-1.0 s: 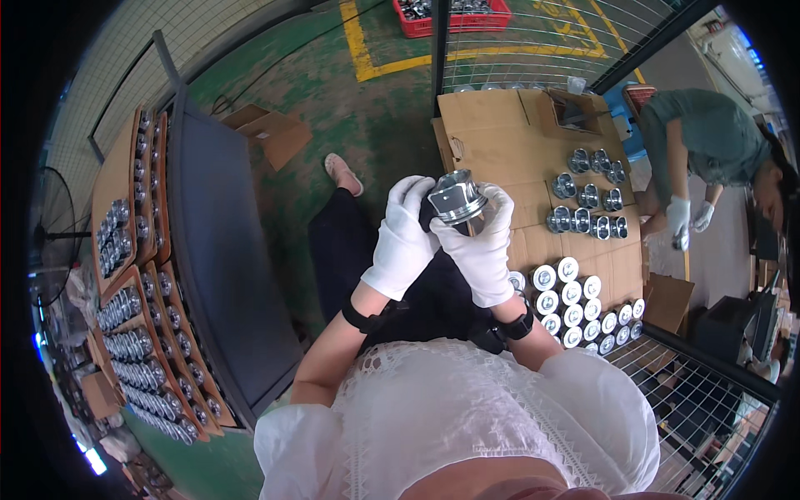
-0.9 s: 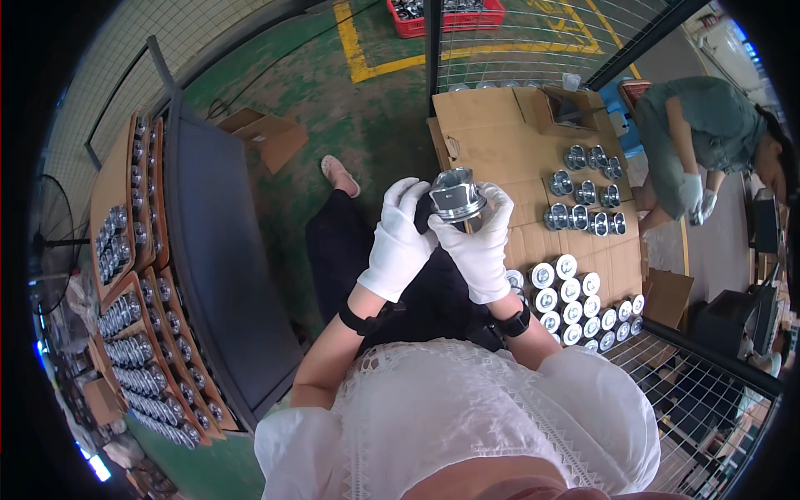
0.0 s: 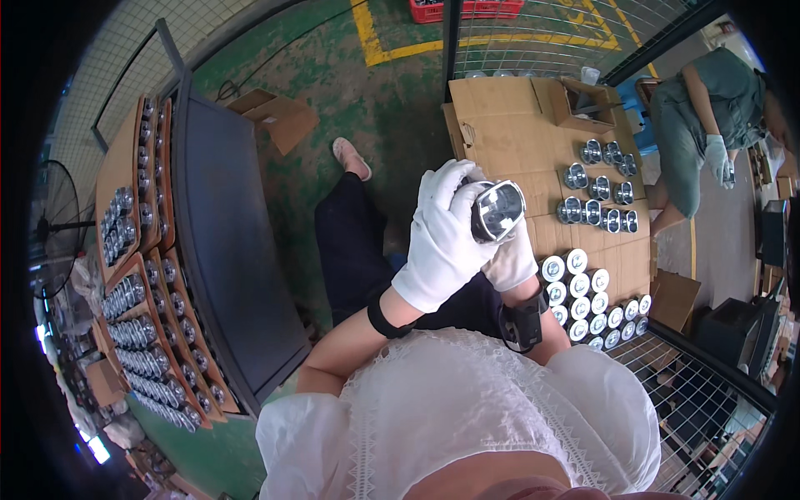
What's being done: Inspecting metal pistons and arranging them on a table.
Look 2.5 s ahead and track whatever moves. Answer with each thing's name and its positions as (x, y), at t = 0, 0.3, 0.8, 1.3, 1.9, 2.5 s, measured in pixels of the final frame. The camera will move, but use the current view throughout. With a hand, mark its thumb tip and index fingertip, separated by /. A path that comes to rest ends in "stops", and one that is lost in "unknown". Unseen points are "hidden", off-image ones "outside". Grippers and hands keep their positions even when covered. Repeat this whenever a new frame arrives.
shiny metal piston: (496, 211) (487, 211) (488, 213) (471, 203) (526, 169) (547, 177)
left hand: (500, 229)/(482, 186) (485, 227)/(473, 188) (489, 225)/(481, 191) (470, 225)/(462, 184) (432, 206)/(427, 168) (432, 216)/(427, 189)
right hand: (509, 190)/(475, 174) (522, 186)/(488, 169) (485, 205)/(466, 189) (530, 191)/(482, 182) (523, 172)/(522, 171) (517, 240)/(524, 226)

